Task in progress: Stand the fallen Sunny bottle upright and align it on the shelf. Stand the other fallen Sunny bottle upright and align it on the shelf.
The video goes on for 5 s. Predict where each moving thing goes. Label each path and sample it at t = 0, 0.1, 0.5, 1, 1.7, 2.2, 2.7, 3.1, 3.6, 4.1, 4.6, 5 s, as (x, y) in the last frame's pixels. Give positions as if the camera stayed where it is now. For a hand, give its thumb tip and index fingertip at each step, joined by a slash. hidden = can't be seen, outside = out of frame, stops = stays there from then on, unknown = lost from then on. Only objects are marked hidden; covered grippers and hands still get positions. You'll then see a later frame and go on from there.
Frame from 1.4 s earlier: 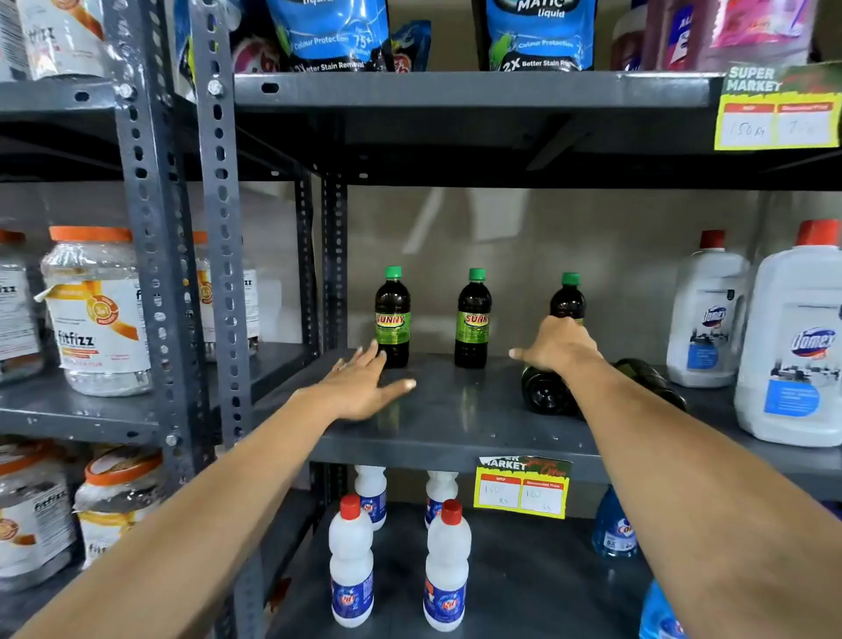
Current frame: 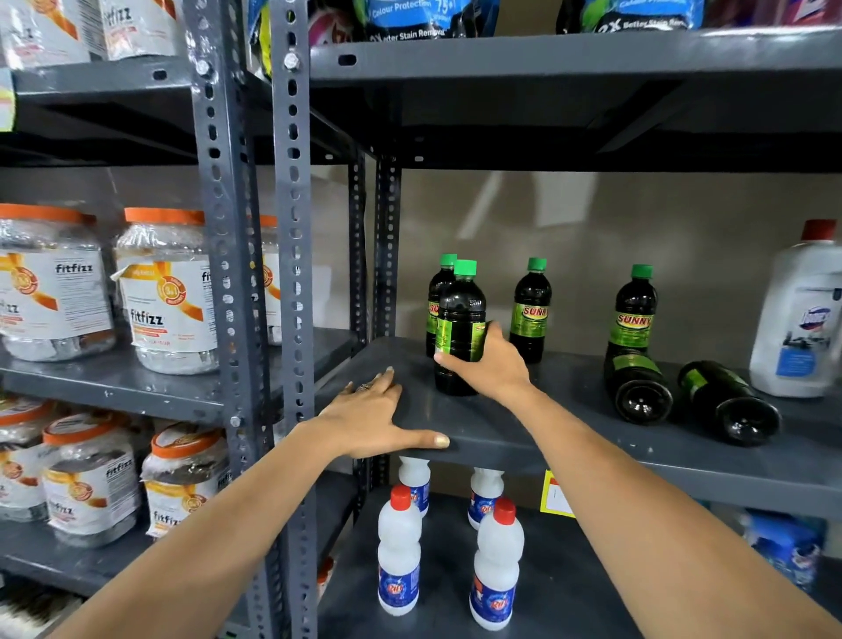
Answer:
dark Sunny bottle with green cap: (460, 332) (460, 332) (454, 332) (452, 332) (441, 330) stops
dark Sunny bottle with green cap: (637, 385) (637, 385) (637, 385) (637, 385) (637, 385) (643, 389) (588, 345) (561, 340) stops
left hand: (444, 441)/(401, 379) (444, 440)/(401, 379) (443, 440)/(401, 378) (445, 440)/(401, 378) (445, 442)/(411, 387) (537, 476)/(499, 398) (539, 473)/(498, 395) (538, 472)/(500, 393) (539, 471)/(500, 393) (539, 471)/(500, 393) (542, 496)/(511, 401) (616, 511)/(606, 418)
right hand: (434, 356)/(474, 340) (444, 357)/(461, 340) (441, 358)/(458, 334) (442, 367)/(455, 334) (455, 335)/(480, 316) (612, 363)/(646, 362) (568, 346)/(596, 354) (546, 370)/(566, 343) (536, 374)/(564, 342) (535, 381)/(563, 338) (533, 378)/(564, 336) (675, 362)/(727, 375)

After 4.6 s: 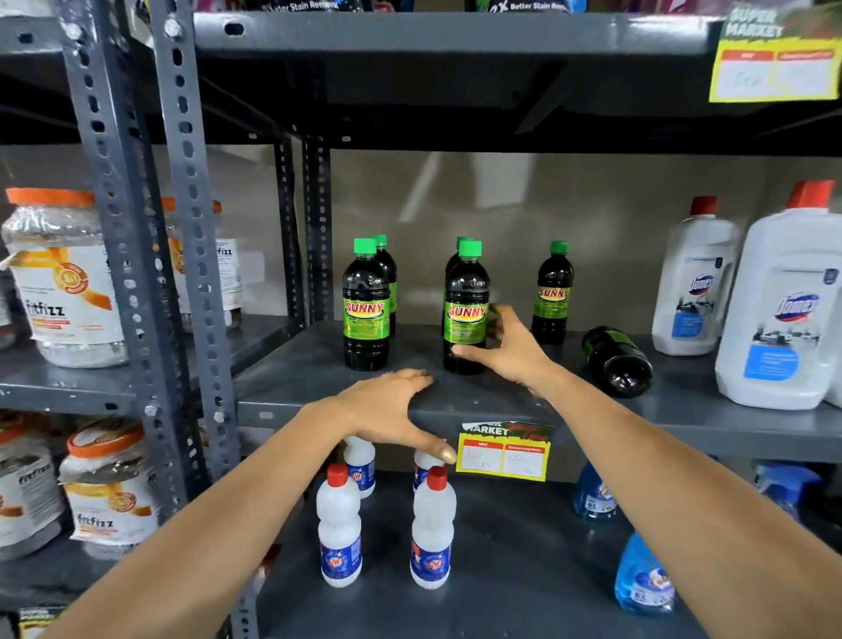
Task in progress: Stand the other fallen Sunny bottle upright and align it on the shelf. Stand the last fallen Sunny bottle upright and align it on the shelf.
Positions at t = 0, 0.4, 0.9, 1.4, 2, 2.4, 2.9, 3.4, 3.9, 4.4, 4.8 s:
dark Sunny bottle with green cap: (616, 360) (619, 363) (595, 316) (584, 315) (586, 317) (583, 317) (582, 315) (595, 325) stops
left hand: (451, 456)/(433, 373) (518, 463)/(517, 383) (526, 433)/(520, 378) (527, 433)/(520, 379) (527, 434)/(521, 378) (536, 422)/(520, 379) (490, 361)/(441, 337) (497, 367)/(464, 344) (454, 383)/(422, 362) (352, 427)/(313, 363) (346, 434)/(309, 358)
right hand: (452, 350)/(485, 309) (578, 328)/(626, 339) (573, 322)/(605, 319) (559, 348)/(590, 322) (560, 346)/(594, 316) (560, 351)/(590, 324) (556, 351)/(596, 325) (570, 364)/(600, 345) (603, 322)/(625, 323) (345, 345)/(364, 335) (341, 353)/(365, 330)

